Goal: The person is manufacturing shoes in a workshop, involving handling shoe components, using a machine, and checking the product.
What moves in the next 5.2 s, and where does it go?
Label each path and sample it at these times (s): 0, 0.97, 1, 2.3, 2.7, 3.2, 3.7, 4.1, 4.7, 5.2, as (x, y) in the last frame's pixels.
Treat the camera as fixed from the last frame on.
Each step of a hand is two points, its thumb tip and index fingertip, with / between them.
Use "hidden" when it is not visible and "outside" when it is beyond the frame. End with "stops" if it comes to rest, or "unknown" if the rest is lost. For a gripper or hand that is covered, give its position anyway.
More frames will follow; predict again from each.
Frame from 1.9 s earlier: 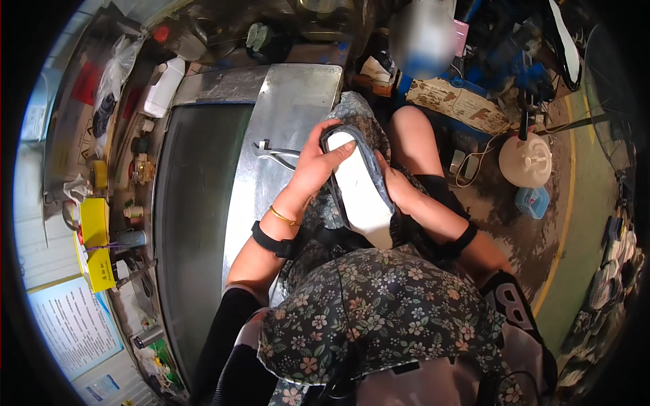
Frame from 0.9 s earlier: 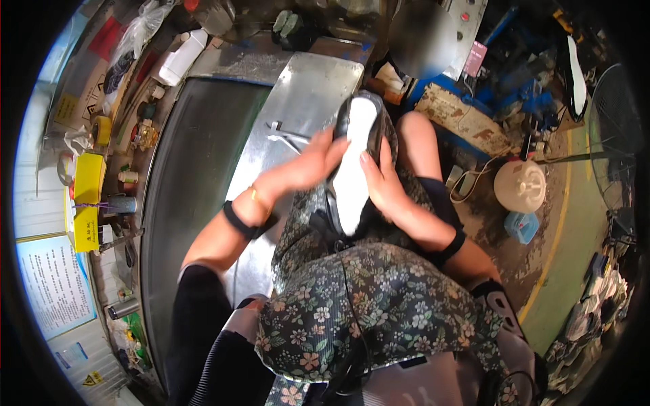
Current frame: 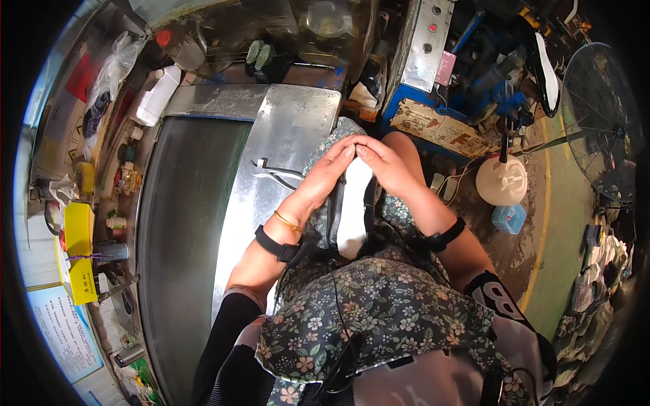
black shoe on a last with white insole: (353, 201) (417, 225) (413, 227) (318, 70) stops
black shoe on a last with white insole: (546, 73) (546, 73) (546, 73) (537, 55) (520, 64) (371, 217) (347, 221) (396, 262) (382, 255) (329, 241)
left hand: (352, 147)/(361, 140) (393, 217)/(401, 180) (382, 203)/(386, 173) (298, 183)/(293, 166) (347, 145)/(344, 132) (360, 162)/(375, 167) (309, 163)/(344, 165) (402, 305)/(385, 190) (399, 251)/(395, 219) (337, 221)/(322, 180)
right hand: (358, 147)/(344, 142) (447, 210)/(428, 194) (448, 211)/(429, 200) (529, 82)/(545, 64) (505, 108)/(535, 85) (391, 204)/(363, 147) (358, 227)/(334, 158) (408, 316)/(394, 201) (377, 281)/(369, 244) (359, 230)/(323, 186)

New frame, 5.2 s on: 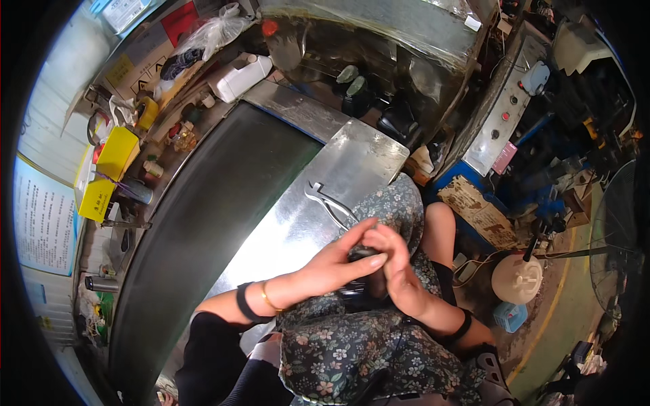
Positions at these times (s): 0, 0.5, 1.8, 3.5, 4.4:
black shoe on a last with white insole: (364, 276) (306, 224) (322, 80) stops
black shoe on a green last: (346, 78) (346, 78) (346, 78) (305, 160) (397, 242)
left hand: (376, 262)/(374, 223) (257, 218)/(276, 219) (321, 96)/(310, 98) (249, 151)/(246, 143) (411, 226)/(399, 186)
right hand: (397, 276)/(376, 228) (423, 225)/(425, 216) (427, 225)/(428, 217) (400, 227)/(409, 200) (408, 213)/(407, 191)

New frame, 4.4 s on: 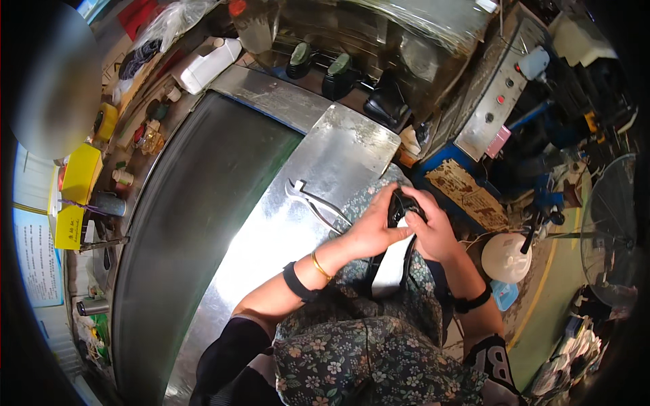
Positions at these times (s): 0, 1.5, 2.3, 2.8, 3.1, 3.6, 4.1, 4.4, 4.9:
black shoe on a green last: (394, 247) (393, 249) (443, 303) (422, 285) (402, 254) (406, 260) (441, 276) (438, 222) (308, 90)
left hand: (409, 229)/(394, 183) (404, 233)/(398, 182) (431, 325)/(437, 283) (427, 286)/(417, 262) (391, 216)/(391, 223) (406, 216)/(406, 196) (425, 289)/(438, 236) (299, 203)/(294, 185) (293, 214)/(290, 198)
right hand: (407, 216)/(404, 191) (414, 201)/(403, 185) (434, 325)/(458, 288) (441, 276)/(445, 263) (459, 211)/(424, 205) (472, 198)/(425, 202) (452, 288)/(450, 252) (504, 200)/(486, 184) (300, 110)/(323, 94)

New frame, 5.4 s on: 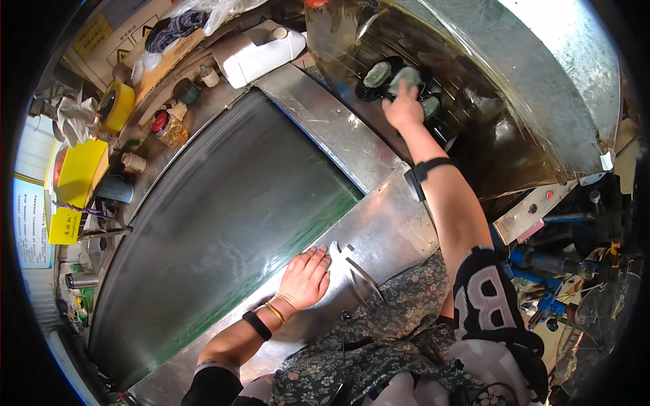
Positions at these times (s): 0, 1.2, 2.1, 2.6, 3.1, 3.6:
black shoe on a last with white insole: (451, 176) (451, 176) (451, 176) (451, 176) (447, 155) (447, 150)
right hand: (385, 103)/(406, 82) (446, 310)/(447, 306) (442, 313)/(443, 311) (457, 249)/(458, 236) (440, 155)/(471, 151) (440, 254)/(449, 241)

